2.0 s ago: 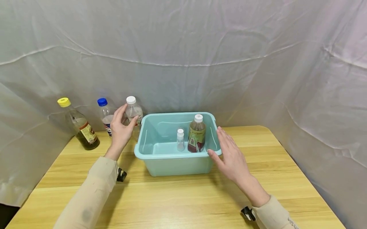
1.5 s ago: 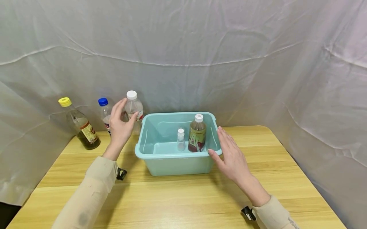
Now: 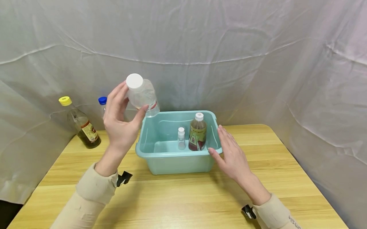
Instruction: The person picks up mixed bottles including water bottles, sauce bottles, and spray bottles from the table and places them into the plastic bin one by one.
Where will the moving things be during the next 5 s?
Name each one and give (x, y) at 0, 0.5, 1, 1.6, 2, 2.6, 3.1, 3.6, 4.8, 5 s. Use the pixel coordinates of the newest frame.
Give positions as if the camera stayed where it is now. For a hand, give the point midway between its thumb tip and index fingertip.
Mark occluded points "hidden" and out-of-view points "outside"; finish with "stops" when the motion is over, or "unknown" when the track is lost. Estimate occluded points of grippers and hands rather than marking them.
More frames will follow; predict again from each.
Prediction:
clear water bottle with white cap and red label: (144, 97) (159, 108) (163, 115) (163, 120) (164, 125) (164, 128) (163, 129) (160, 129) stops
left hand: (140, 96) (155, 106) (159, 110) (161, 114) (162, 117) (161, 120) (161, 121) (157, 119) (136, 113) (125, 111)

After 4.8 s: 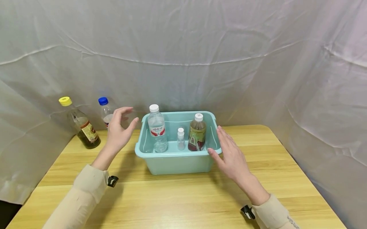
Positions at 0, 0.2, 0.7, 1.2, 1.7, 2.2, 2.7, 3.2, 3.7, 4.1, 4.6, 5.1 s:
clear plastic bottle with blue cap and blue label: (107, 116) (107, 116) (107, 116) (115, 120) (115, 120) (115, 120) (116, 121) (116, 122) (113, 118) (110, 115) (105, 111) (119, 111)
left hand: (136, 114) (125, 111) (106, 109) (108, 110) (109, 110) (109, 110) (110, 111) (109, 111) (101, 109) (95, 106) (83, 105) (93, 109)

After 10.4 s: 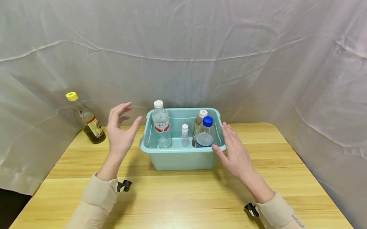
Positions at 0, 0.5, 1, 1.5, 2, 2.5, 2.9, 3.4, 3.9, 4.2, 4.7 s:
dark sauce bottle with yellow cap: (87, 120) (87, 120) (87, 120) (88, 119) (87, 119) (87, 119) (88, 120) (92, 121) (97, 118) (98, 116) (98, 111)
left hand: (136, 111) (99, 111) (80, 112) (81, 110) (83, 109) (83, 110) (85, 111) (87, 112) (92, 111) (94, 111) (92, 107)

